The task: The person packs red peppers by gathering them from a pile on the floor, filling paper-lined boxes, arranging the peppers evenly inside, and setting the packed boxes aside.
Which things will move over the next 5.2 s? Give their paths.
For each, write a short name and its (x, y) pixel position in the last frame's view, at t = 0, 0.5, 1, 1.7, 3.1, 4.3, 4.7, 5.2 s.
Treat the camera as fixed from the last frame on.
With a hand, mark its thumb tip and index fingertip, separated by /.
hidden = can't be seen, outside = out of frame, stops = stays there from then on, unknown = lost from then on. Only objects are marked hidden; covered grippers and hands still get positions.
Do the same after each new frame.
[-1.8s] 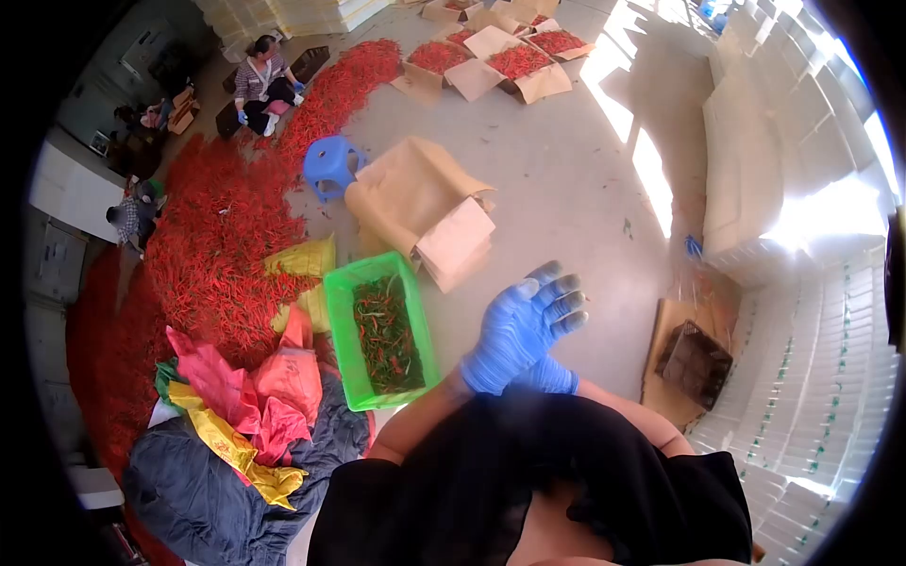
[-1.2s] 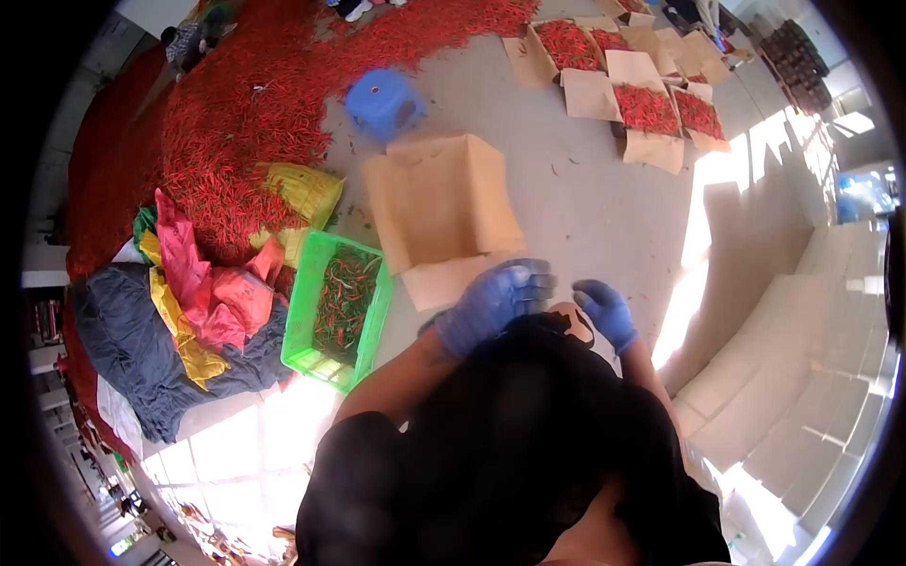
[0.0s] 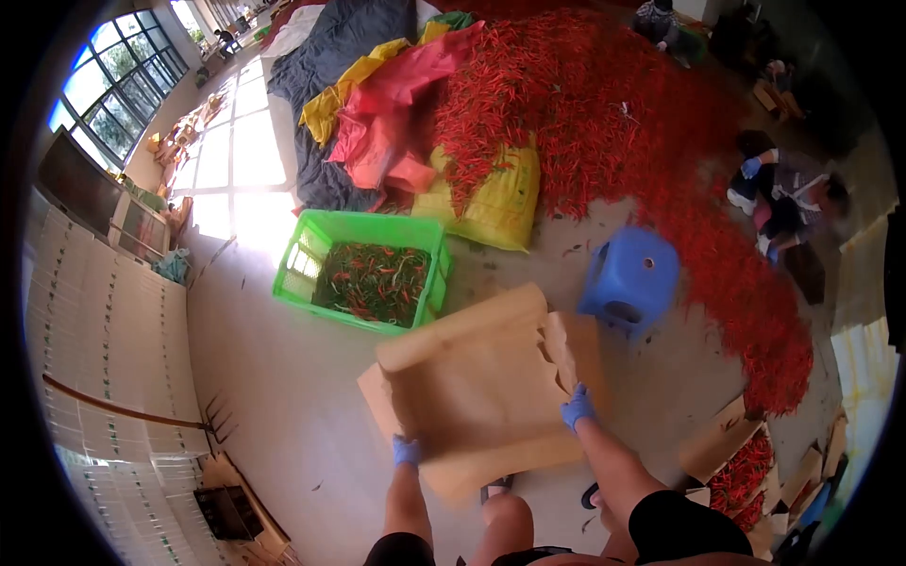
paper-lined box: (481, 393) (489, 393) (736, 409) (750, 541) (647, 437) (662, 435) stops
left hand: (414, 439)/(403, 435) (390, 451)/(382, 438) (719, 377)/(706, 342) (761, 371)/(747, 366) (714, 225)/(715, 228) (777, 297)/(782, 295) (802, 326)/(796, 317) (796, 333)/(790, 336)
right hand: (569, 401)/(583, 384) (610, 410)/(616, 392) (758, 511)/(761, 493) outside (620, 421)/(617, 425) (780, 364)/(777, 380) (793, 374)/(785, 391) (785, 360)/(782, 371)

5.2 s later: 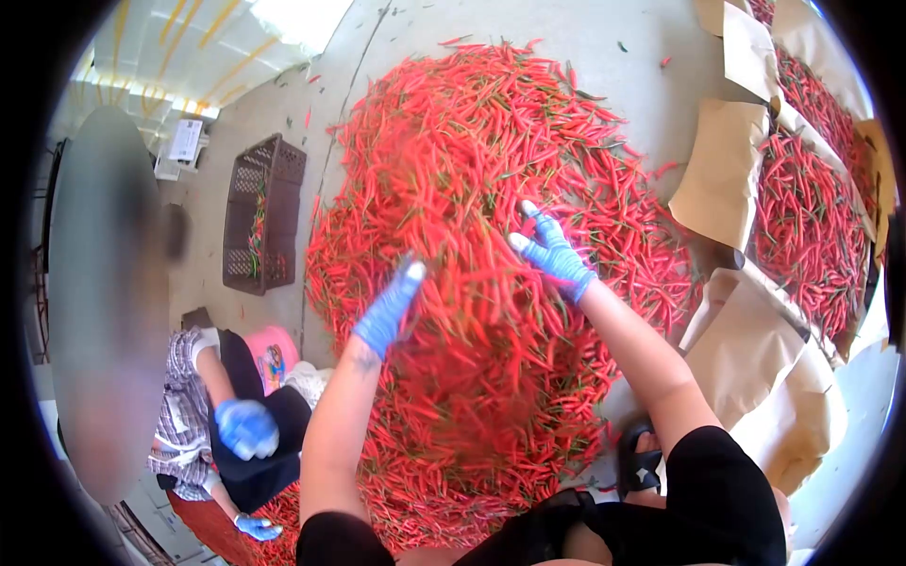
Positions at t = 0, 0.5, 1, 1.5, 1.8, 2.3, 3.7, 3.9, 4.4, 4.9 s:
bunch of red peppers: (474, 283) (493, 313) (554, 464) (792, 463) (779, 448) (767, 442) stops
single red pepper: hidden hidden hidden hidden hidden hidden (751, 501) (726, 508) hidden hidden
left hand: (416, 258)/(427, 246) (435, 305)/(444, 289) (436, 508)/(471, 423) (801, 465)/(794, 427) (769, 461)/(788, 446) (714, 477)/(731, 459) (724, 443)/(724, 439) (724, 441)/(727, 433) (719, 448)/(716, 445) (747, 473)/(750, 469)
right hand: (512, 235)/(526, 200) (527, 261)/(530, 233) (644, 392)/(652, 299) (813, 457)/(818, 437) (788, 469)/(798, 464) (768, 509)/(776, 502) (758, 508)/(756, 504) (739, 515)/(736, 513) (755, 496)/(762, 493) (697, 543)/(702, 537)

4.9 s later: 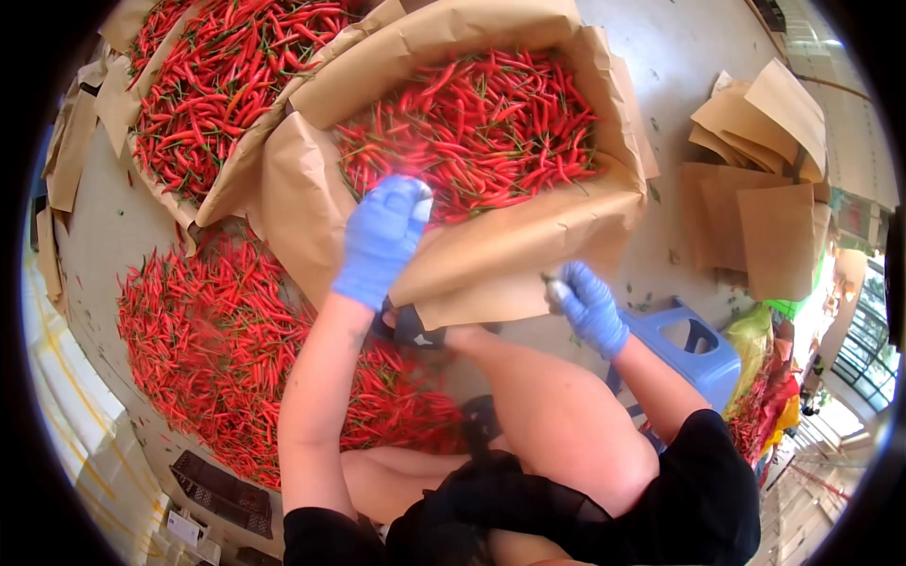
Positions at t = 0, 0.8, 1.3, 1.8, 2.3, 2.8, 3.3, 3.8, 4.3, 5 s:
paper-lined box: (460, 144) (455, 142) (431, 168) (398, 164) stops
bunch of red peppers: (470, 137) (458, 143) (429, 136) stops
bunch of red peppers: hidden hidden hidden hidden hidden (315, 414) (324, 428) (346, 437) (342, 437) (276, 496)
left hand: (432, 223)/(434, 211) (394, 279)/(366, 262) (412, 298)/(384, 282) (364, 343)/(355, 331) (324, 330)/(308, 318) (323, 495)/(332, 498) (316, 490)/(319, 476) (334, 485)/(336, 464) (328, 495)/(333, 467) (291, 565)/(276, 529)
right hand: (550, 296)/(548, 283) (387, 167)/(384, 123) (476, 216)/(464, 182) (295, 132)/(312, 114) (241, 310)/(228, 291) (237, 368)/(228, 334) (263, 421)/(257, 390) (291, 443)/(291, 418) (288, 434)/(300, 422) (229, 534)/(224, 502)

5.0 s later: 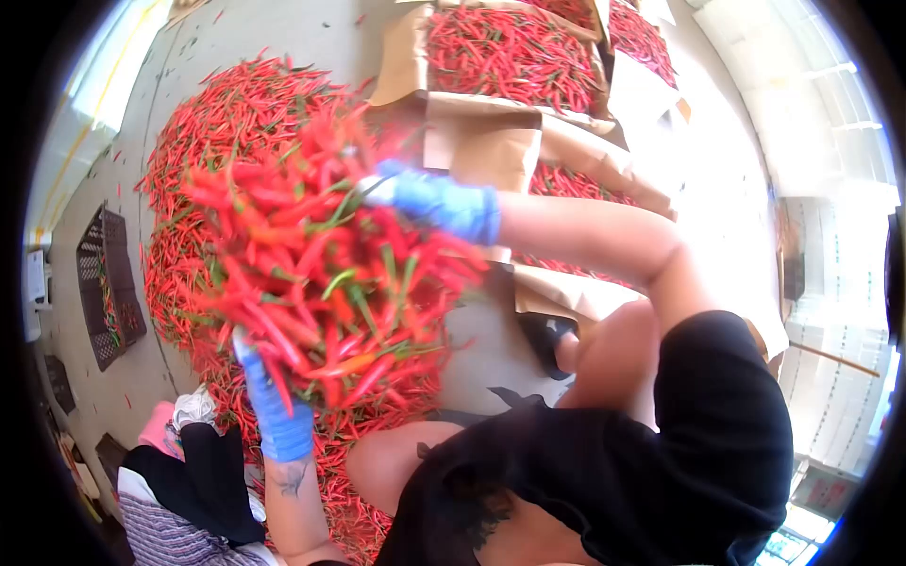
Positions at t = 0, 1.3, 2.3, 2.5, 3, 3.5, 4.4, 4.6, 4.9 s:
bunch of red peppers: (333, 269) (596, 224) (590, 221) (590, 221) (590, 221) (585, 220) (587, 217) (581, 210) (581, 210)
left hand: (244, 347)/(260, 304) (558, 235)/(570, 209) (550, 262)/(555, 253) (547, 263)/(553, 253) (547, 311)/(557, 303) (566, 219)/(566, 185) (558, 226)/(566, 206) (562, 232)/(563, 219) (559, 260)/(558, 243)
right hand: (362, 195)/(338, 195) (654, 229)/(658, 221) (635, 237)/(634, 235) (638, 232)/(637, 231) (610, 247)/(599, 235) (605, 216)/(608, 190) (604, 269)/(602, 243) (631, 262)/(630, 255) (610, 236)/(623, 215)

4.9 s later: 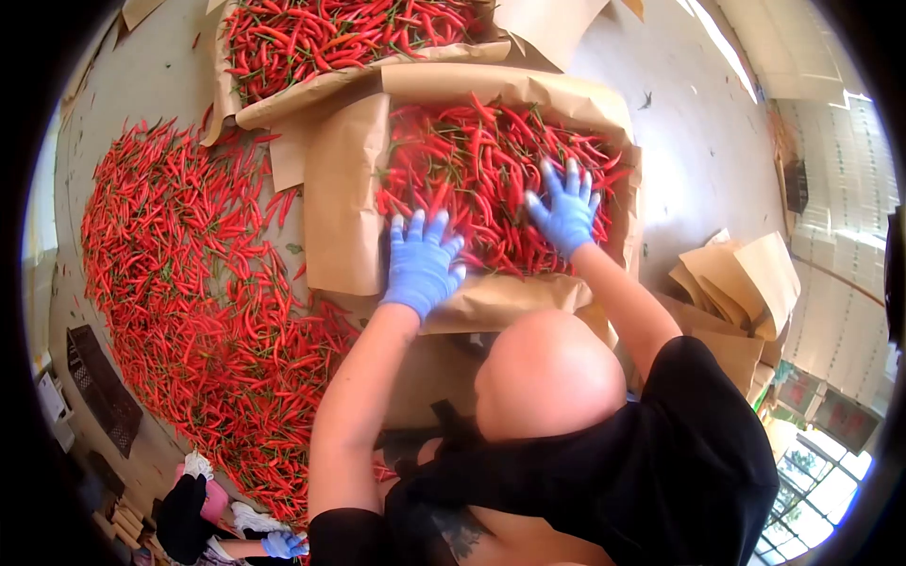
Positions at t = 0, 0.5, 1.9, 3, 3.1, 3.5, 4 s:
bunch of red peppers: hidden hidden (297, 448) (276, 440) (253, 444) (234, 439) (492, 181)
left hand: (455, 266)/(453, 240) (453, 237)/(455, 205) (262, 500)/(264, 492) (224, 491)/(224, 470) (206, 496)/(204, 476) (155, 476)/(159, 446) (390, 153)/(400, 130)
right hand: (532, 207)/(549, 170) (472, 154)/(460, 121) (260, 448)/(255, 411) (234, 434)/(247, 433) (211, 441)/(223, 441) (164, 435)/(172, 426) (561, 129)/(527, 128)

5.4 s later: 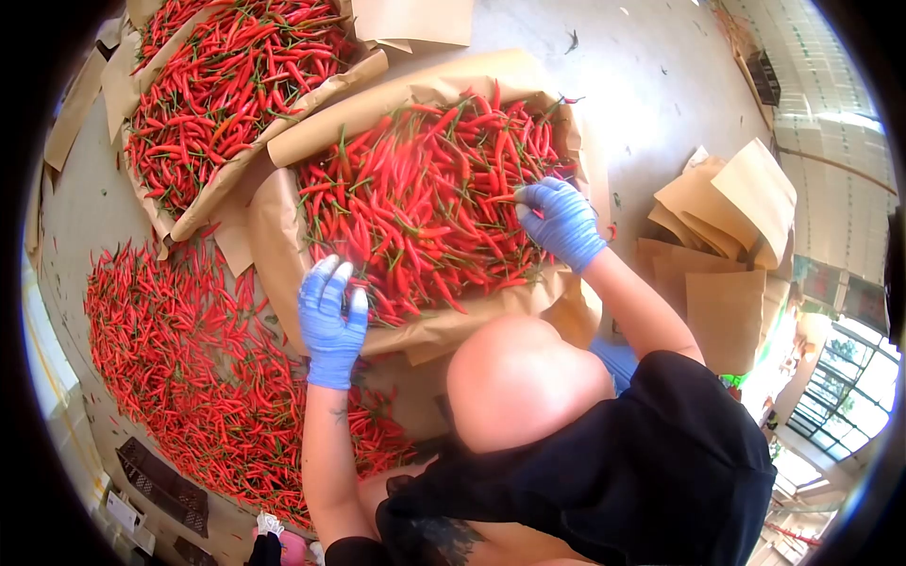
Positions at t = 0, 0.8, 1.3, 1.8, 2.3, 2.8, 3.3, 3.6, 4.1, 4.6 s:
left hand: (358, 292)/(348, 267) (470, 247)/(477, 227) (468, 253)/(472, 231) (441, 344)/(448, 330) (416, 387)/(421, 374) (411, 373)/(416, 361) (398, 298)/(378, 266) (398, 298)/(381, 255) (373, 213)/(368, 181) (424, 280)/(427, 244)
right hand: (527, 205)/(521, 196) (551, 168)/(545, 163) (509, 203)/(500, 193) (521, 194)/(513, 190) (509, 186)/(502, 176) (376, 292)/(353, 272) (360, 275)/(328, 240) (376, 259)/(342, 233) (526, 177)/(518, 147) (550, 263)/(543, 250)

